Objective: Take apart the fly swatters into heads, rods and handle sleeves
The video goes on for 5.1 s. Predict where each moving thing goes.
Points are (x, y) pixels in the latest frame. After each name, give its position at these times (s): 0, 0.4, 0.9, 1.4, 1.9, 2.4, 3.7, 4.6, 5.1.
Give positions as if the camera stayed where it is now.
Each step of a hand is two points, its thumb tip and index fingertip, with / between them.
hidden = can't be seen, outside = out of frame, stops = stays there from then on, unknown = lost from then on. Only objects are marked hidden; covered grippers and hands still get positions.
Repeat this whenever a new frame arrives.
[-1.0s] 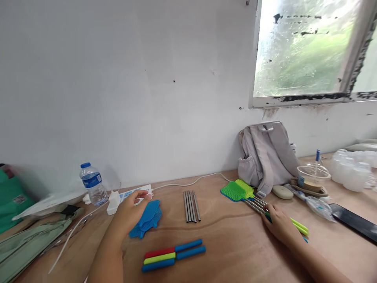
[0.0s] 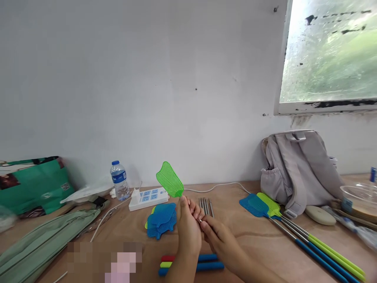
green fly swatter head: (169, 179) (173, 184) (180, 180) (127, 180) (165, 169) (169, 169) (249, 177) (166, 216) (166, 216)
metal swatter rod: (192, 212) (198, 219) (208, 224) (169, 212) (163, 228) (160, 227) (199, 244) (123, 216) (187, 213)
green handle sleeve: (254, 248) (228, 250) (232, 252) (221, 266) (214, 276) (209, 271) stops
left hand: (184, 191)/(191, 207) (187, 192)/(191, 208) (196, 194)/(199, 213) (153, 182)/(155, 197) (172, 187)/(172, 194) (174, 189)/(176, 192) (202, 196)/(199, 212) (97, 203)/(92, 212) (175, 191)/(175, 204)
right hand: (201, 221)/(201, 232) (207, 224)/(213, 241) (217, 233)/(223, 258) (230, 251)/(235, 272) (223, 265)/(225, 265) (224, 275)/(227, 272) (242, 182)/(246, 186) (175, 209)/(174, 206) (203, 234)/(201, 226)

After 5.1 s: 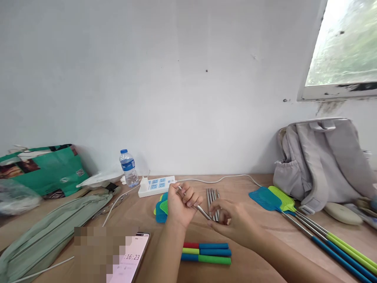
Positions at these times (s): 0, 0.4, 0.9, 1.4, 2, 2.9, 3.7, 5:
metal swatter rod: (196, 204) (231, 204) (221, 204) (225, 204) stops
left hand: (183, 182)/(183, 194) (216, 199)/(207, 193) (219, 223)/(216, 216) (219, 226)/(218, 215) (216, 229)/(219, 215) (214, 233)/(220, 215) (212, 230)/(216, 211) (207, 219)/(209, 207)
right hand: (212, 225)/(211, 218) (236, 215)/(234, 208) (223, 208)/(223, 207) (228, 212)/(224, 205) (247, 240)/(235, 231) (231, 233)/(221, 222) (235, 235)/(231, 230) (312, 237)/(310, 237)

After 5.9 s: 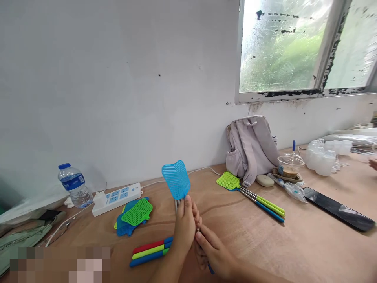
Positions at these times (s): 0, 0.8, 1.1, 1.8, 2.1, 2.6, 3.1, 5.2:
blue fly swatter head: (176, 179) (56, 172) (109, 163) (147, 163) (152, 166) (198, 184) (185, 196) (126, 224)
metal swatter rod: (194, 219) (107, 219) (125, 222) (144, 223) (149, 226) (185, 240) (191, 249) outside
left hand: (190, 194)/(192, 211) (88, 188)/(86, 199) (125, 181)/(125, 194) (153, 184)/(157, 183) (156, 184)/(161, 183) (196, 198)/(195, 208) (187, 213)/(190, 226) (78, 248)/(84, 279)

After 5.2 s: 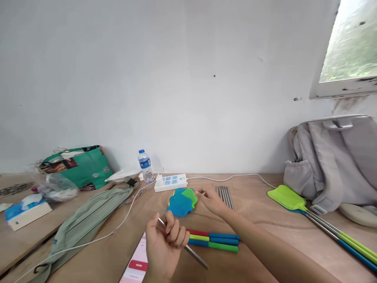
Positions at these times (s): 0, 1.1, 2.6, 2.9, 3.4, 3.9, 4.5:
metal swatter rod: (184, 244) (236, 198) stops
blue fly swatter head: hidden hidden hidden hidden (292, 204) (251, 169) (195, 174)
metal swatter rod: hidden (320, 222) (320, 222) (320, 222) (320, 222) (277, 196) (221, 199)
blue handle sleeve: (358, 255) (358, 255) (358, 255) (358, 255) (335, 250) (316, 245) (238, 222)
right hand: (198, 193)/(196, 191) (241, 207)/(240, 205) (259, 212)/(255, 208) (326, 233)/(323, 228) (327, 232)/(331, 238) (280, 207)/(275, 212) (227, 207)/(231, 223)

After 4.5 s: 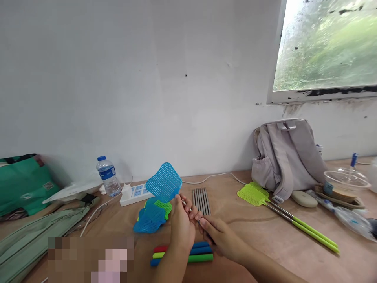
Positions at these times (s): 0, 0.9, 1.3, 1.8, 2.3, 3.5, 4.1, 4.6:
blue fly swatter head: (164, 182) (162, 178) (128, 175) (153, 162) (159, 163) (210, 184) (203, 173) hidden
metal swatter rod: (190, 210) (189, 213) (176, 212) (153, 222) (152, 222) (194, 205) (191, 242) (161, 218)
blue handle sleeve: (207, 234) (208, 234) (201, 229) (233, 242) (229, 245) stops
left hand: (180, 189)/(186, 200) (175, 187)/(180, 201) (147, 183)/(150, 194) (157, 183)/(160, 193) (159, 185)/(162, 195) (199, 201)/(193, 215) (194, 195)/(193, 205) (135, 188)/(138, 208)
right hand: (199, 216)/(204, 233) (201, 217)/(205, 241) (203, 233)/(206, 247) (240, 233)/(238, 234) (241, 242)/(241, 241) (205, 195)/(208, 208) (200, 171)/(205, 182) unknown

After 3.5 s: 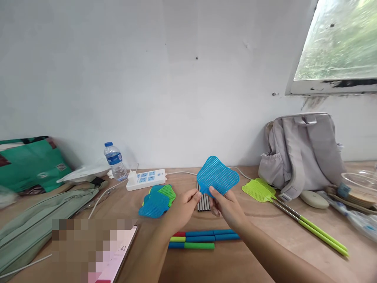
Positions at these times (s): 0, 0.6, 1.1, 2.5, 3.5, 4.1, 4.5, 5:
blue fly swatter head: (217, 176) (209, 165) hidden (158, 202) stops
metal swatter rod: (199, 197) (195, 231) (166, 206) (215, 196) stops
lime fly swatter head with rod: (257, 191) (257, 191) (257, 191) (257, 191) (234, 160) (250, 178) (267, 174) (257, 192)
lime handle sleeve: (323, 238) (323, 238) (323, 238) (323, 238) (230, 220) (224, 215) (205, 243) (245, 249)
left hand: (204, 192)/(197, 205) (199, 186)/(198, 196) (140, 175)/(142, 194) (170, 192)/(165, 194) (214, 206)/(214, 205) (228, 217)/(224, 228) (202, 250)/(211, 248) (238, 255)/(245, 253)
right hand: (210, 187)/(213, 200) (205, 162)/(210, 174) unknown

